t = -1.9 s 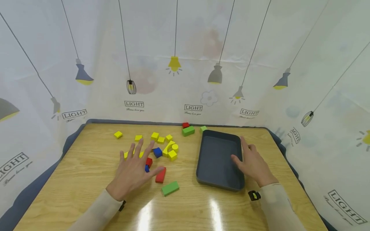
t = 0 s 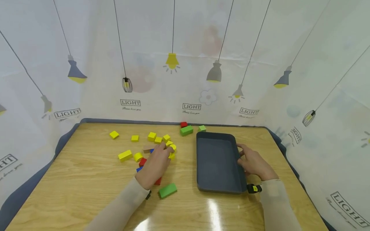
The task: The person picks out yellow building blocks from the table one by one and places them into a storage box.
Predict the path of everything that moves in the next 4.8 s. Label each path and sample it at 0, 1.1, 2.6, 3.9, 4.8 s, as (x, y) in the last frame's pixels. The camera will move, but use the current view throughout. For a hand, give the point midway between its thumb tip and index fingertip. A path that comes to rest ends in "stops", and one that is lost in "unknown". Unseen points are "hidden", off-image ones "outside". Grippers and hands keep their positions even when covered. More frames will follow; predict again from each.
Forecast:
yellow cube block: (172, 156) (173, 158) (229, 174) (226, 178) (226, 178)
left hand: (173, 155) (175, 156) (228, 172) (198, 150) (177, 147)

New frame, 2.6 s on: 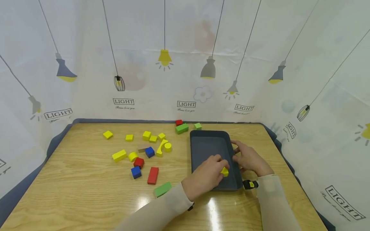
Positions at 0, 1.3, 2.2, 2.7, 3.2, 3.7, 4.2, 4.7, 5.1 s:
left hand: (224, 170) (193, 148) (172, 146) (171, 146) (171, 148) (172, 148) (172, 147) (173, 147) (176, 146)

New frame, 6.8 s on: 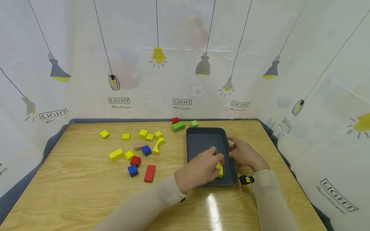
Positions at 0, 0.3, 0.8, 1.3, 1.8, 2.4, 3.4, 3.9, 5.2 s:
yellow cylinder block: (219, 166) (228, 173) (230, 176) stops
left hand: (220, 165) (228, 172) (230, 174) (221, 168) (205, 158) (178, 147) (161, 149) (161, 151) (163, 149)

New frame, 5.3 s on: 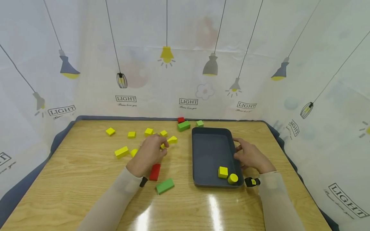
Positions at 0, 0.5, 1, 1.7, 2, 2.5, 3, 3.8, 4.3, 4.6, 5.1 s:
yellow arch block: (168, 142) (172, 141) (182, 144) (199, 153) (204, 157) (214, 164) (212, 168) stops
left hand: (169, 148) (172, 147) (181, 151) (197, 161) (202, 165) (212, 169) (206, 163) (181, 145) (162, 142) (153, 140) (137, 143)

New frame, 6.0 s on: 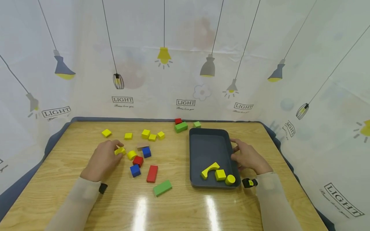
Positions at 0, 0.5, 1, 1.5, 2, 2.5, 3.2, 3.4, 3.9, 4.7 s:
long yellow rectangular block: (119, 151) (119, 149) (124, 147) (134, 145) (152, 144) (171, 146) (191, 151) (195, 154) (200, 159) (199, 165)
left hand: (126, 149) (127, 147) (131, 144) (141, 143) (158, 142) (175, 144) (194, 150) (198, 152) (203, 157) (191, 150)

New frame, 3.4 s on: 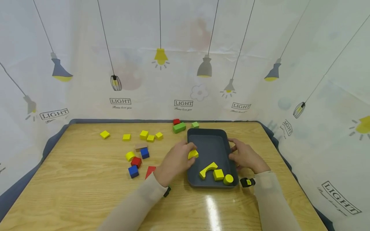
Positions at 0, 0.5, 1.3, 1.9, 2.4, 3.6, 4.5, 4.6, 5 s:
long yellow rectangular block: (193, 155) (199, 159) (197, 166) stops
small rounded yellow block: (130, 156) (130, 156) (130, 156) (130, 156) hidden (130, 155) (130, 151) (130, 150) (137, 148)
left hand: (196, 153) (201, 157) (188, 150) (174, 146) (152, 145) (137, 155) (136, 150) (136, 150) (142, 148)

